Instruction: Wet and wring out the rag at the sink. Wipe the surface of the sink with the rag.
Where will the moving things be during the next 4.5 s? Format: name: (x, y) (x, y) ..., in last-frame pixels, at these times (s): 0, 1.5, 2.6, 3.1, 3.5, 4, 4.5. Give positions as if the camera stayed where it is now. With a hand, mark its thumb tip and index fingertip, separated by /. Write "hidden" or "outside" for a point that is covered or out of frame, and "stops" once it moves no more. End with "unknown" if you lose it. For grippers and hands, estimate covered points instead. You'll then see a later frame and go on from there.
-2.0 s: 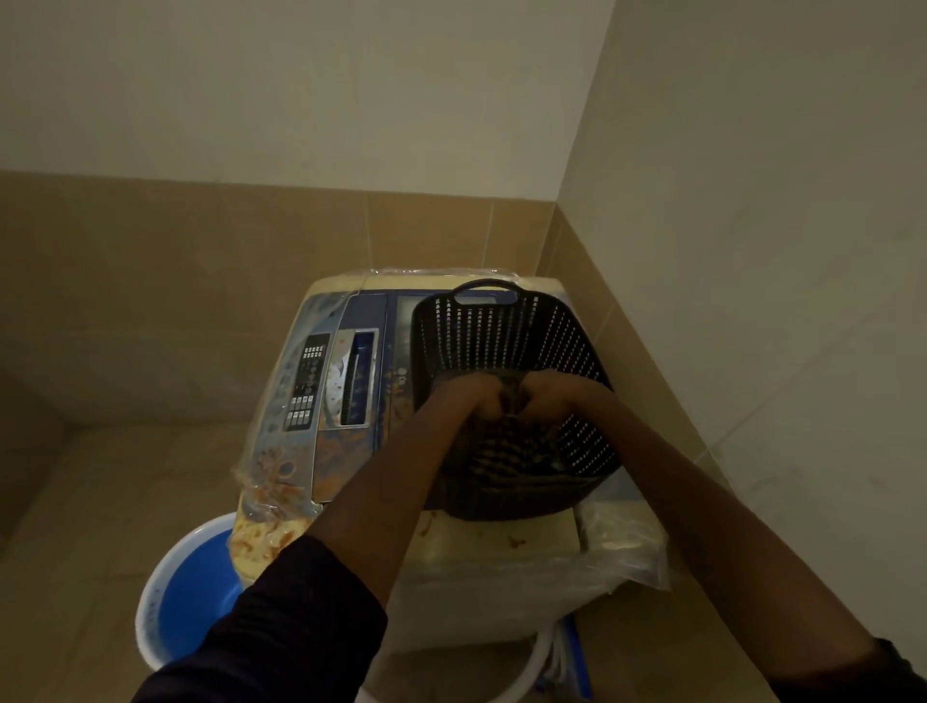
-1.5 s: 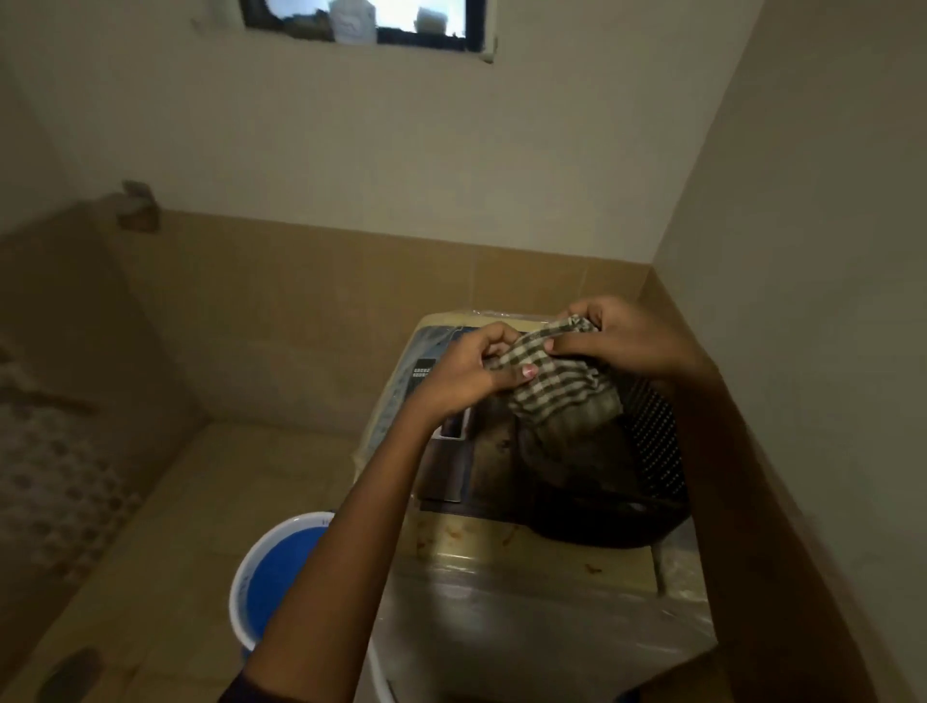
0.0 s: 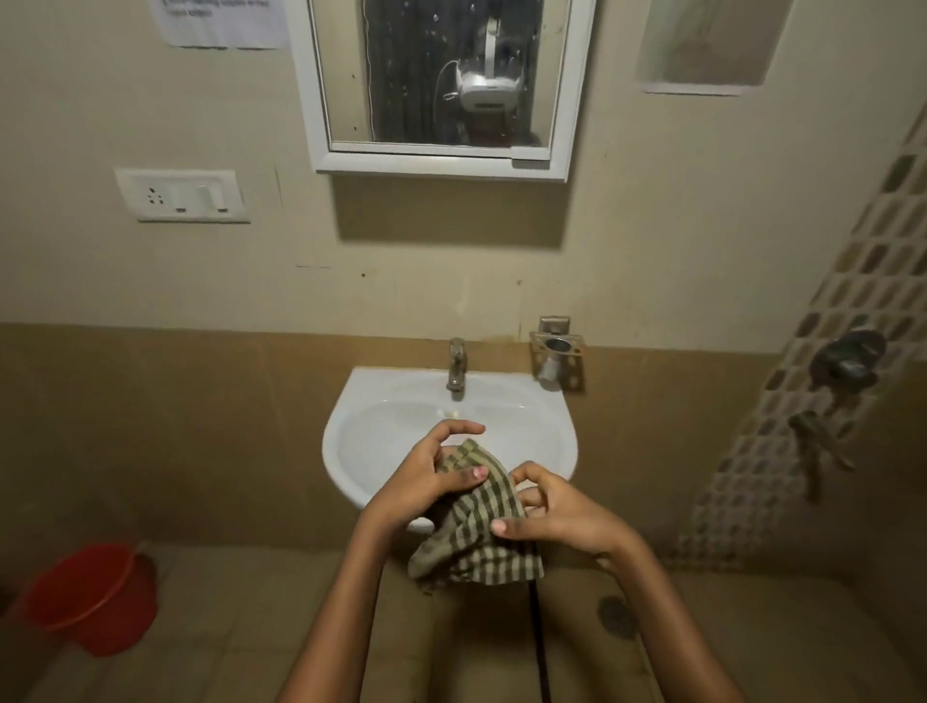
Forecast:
green checkered rag: (477, 522) (462, 399) (486, 378) (539, 436) (553, 437) (537, 410) (518, 390)
left hand: (485, 473)/(487, 436) (463, 379)/(451, 361) (481, 358)/(483, 356) (528, 394)/(533, 400) (528, 392)/(529, 395) (428, 379)/(441, 370) (362, 386)/(375, 378)
right hand: (489, 532)/(501, 501) (454, 384)/(447, 394) (498, 348)/(493, 350) (562, 402)/(561, 403) (539, 435)/(545, 448) (532, 400)/(543, 405) (495, 381)/(518, 392)

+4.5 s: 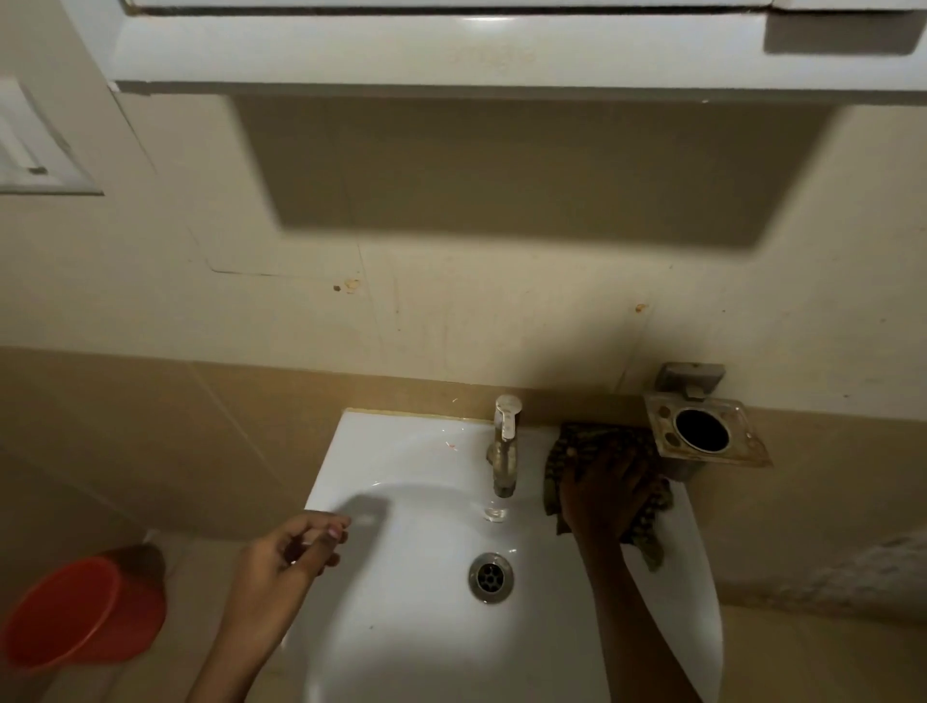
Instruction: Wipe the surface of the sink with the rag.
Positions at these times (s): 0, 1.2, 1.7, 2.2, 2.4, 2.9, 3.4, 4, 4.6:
green checkered rag: (608, 475) (468, 484) (400, 459) (317, 562) (320, 628) outside (683, 624) (607, 493) (535, 507)
left hand: (332, 535)/(353, 534) (326, 503)/(329, 504) (277, 478)/(286, 475) (281, 472)/(288, 477) (301, 481)/(307, 487) (319, 528)/(309, 511) (308, 552)/(292, 550) (307, 561)/(296, 547) (315, 557)/(303, 547)
right hand: (570, 462)/(606, 469) (466, 506)/(459, 471) (371, 467)/(383, 451) (261, 621)/(269, 556) (292, 663)/(297, 591) outside (670, 646)/(657, 596) (645, 535)/(589, 514) (520, 528)/(481, 519)

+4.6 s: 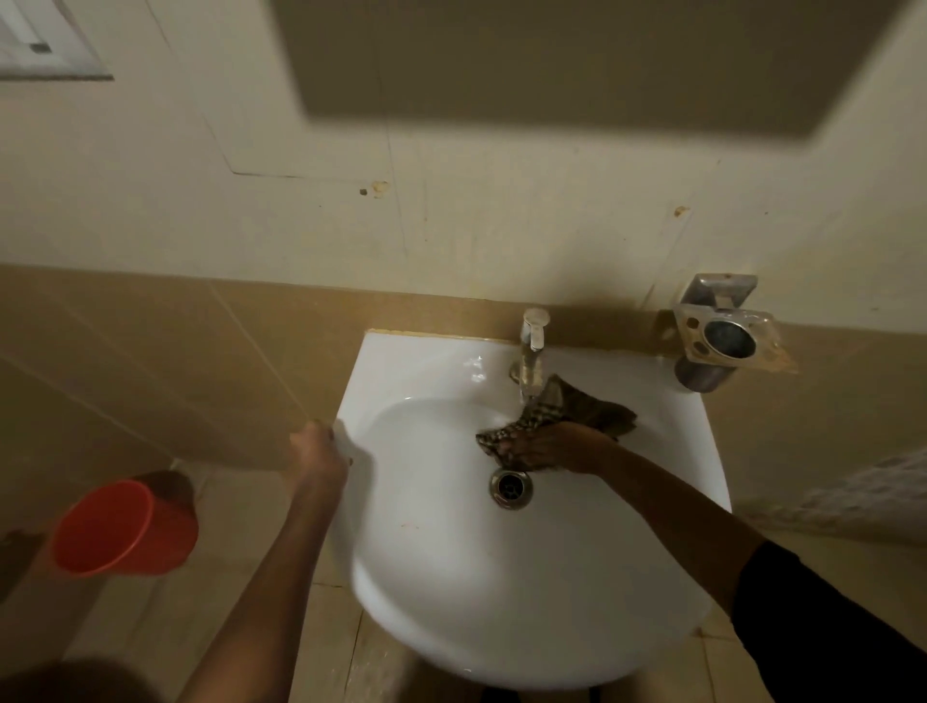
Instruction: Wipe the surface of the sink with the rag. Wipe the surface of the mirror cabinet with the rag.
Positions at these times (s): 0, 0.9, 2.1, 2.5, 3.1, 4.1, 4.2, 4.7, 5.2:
green checkered rag: (556, 419) (406, 524) (488, 475) (495, 450) (521, 359) (567, 385) (562, 397) (541, 392) (568, 384)
right hand: (540, 439)/(505, 429) (396, 553)/(380, 504) (476, 491)/(468, 452) unknown

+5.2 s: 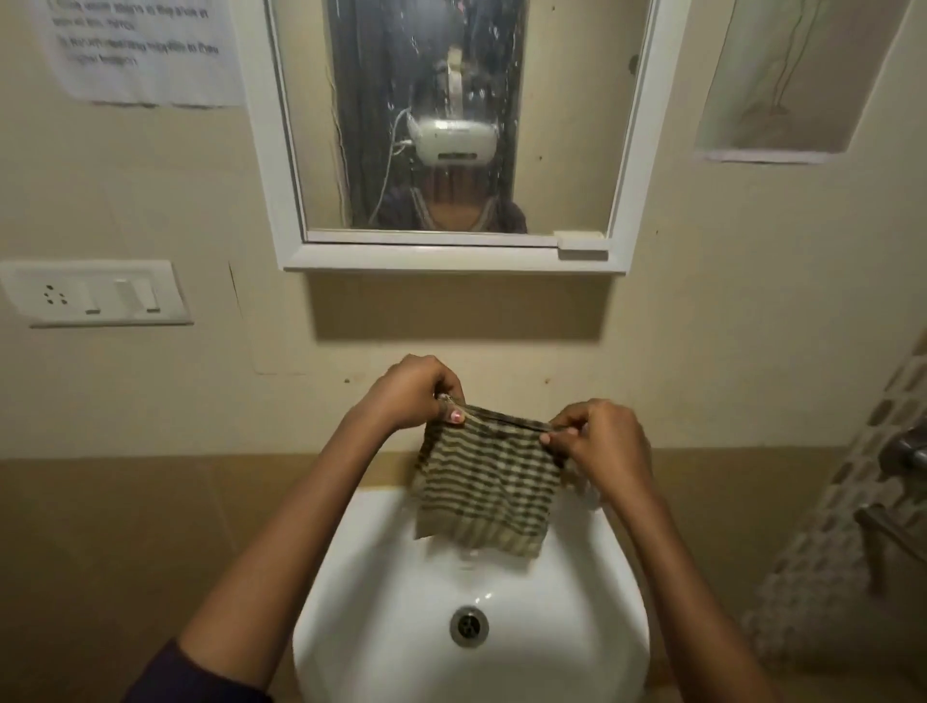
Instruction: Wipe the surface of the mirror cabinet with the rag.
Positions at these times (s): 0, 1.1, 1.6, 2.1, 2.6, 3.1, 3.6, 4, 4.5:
green checkered rag: (490, 478) (629, 649) (631, 470) (634, 213) outside outside outside outside outside
left hand: (458, 420)/(464, 414) (624, 666)/(616, 631) unknown
right hand: (541, 436)/(548, 434) (630, 694)/(628, 649) unknown

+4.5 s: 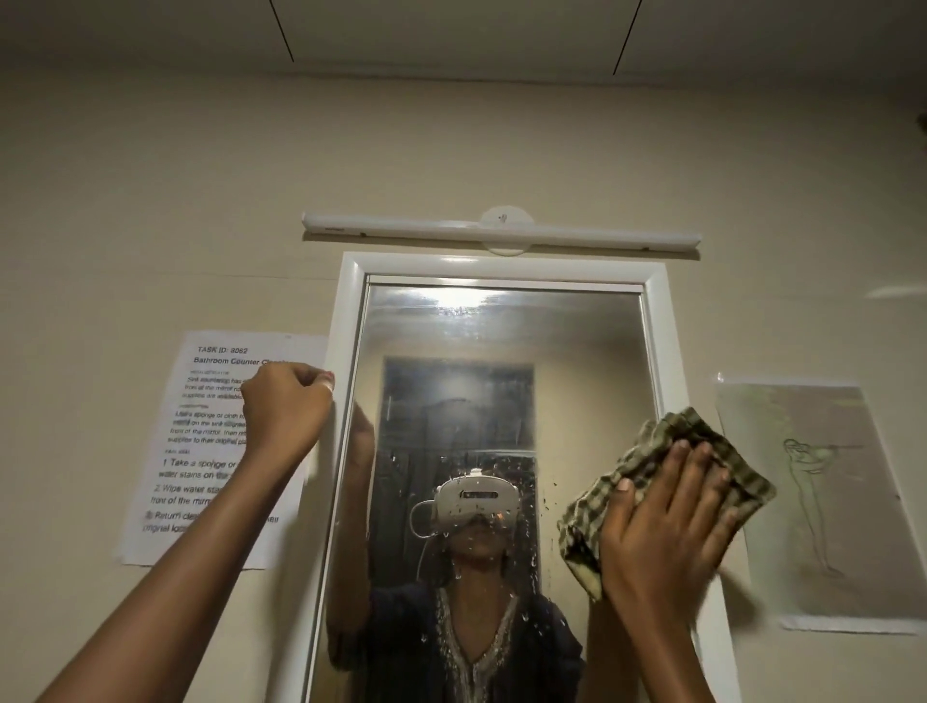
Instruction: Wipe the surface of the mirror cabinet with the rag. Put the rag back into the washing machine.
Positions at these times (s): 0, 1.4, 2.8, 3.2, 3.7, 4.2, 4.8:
green checkered rag: (663, 493) (681, 658) (593, 700) outside outside outside hidden
left hand: (325, 371)/(332, 376) (329, 455)/(315, 415) (321, 466)/(312, 424) (309, 476)/(306, 432) (308, 491)/(308, 465) outside unknown
right hand: (631, 487)/(688, 450) (647, 658)/(682, 593) outside/(570, 690) outside outside outside unknown

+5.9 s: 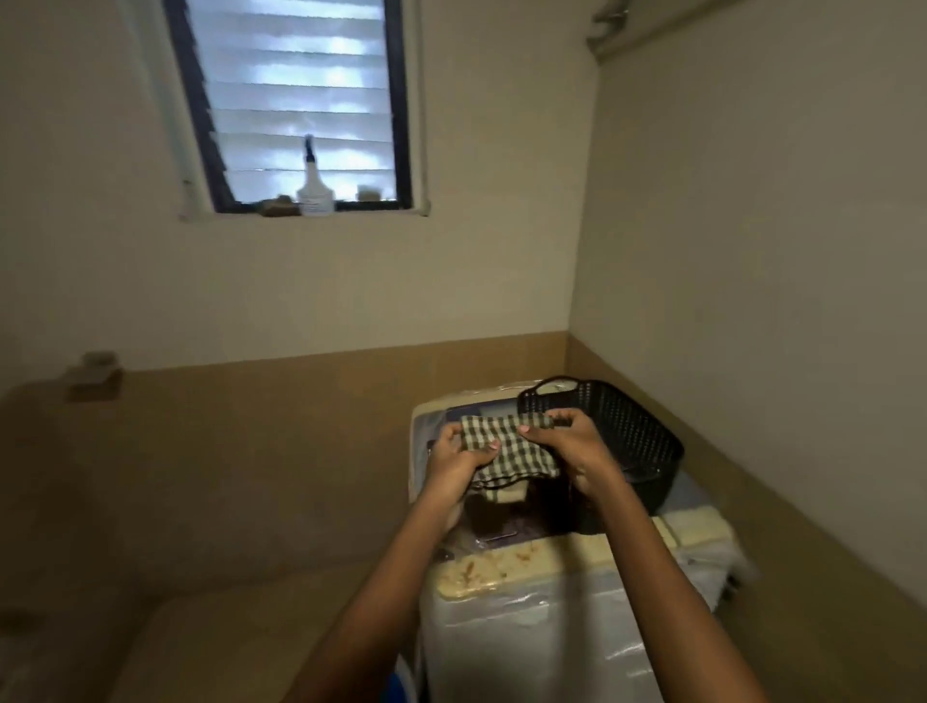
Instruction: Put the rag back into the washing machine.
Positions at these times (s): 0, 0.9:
green checkered rag: (508, 451) (594, 475)
left hand: (498, 452)/(481, 432) (593, 456)/(586, 451)
right hand: (515, 432)/(541, 418) (606, 450)/(603, 444)

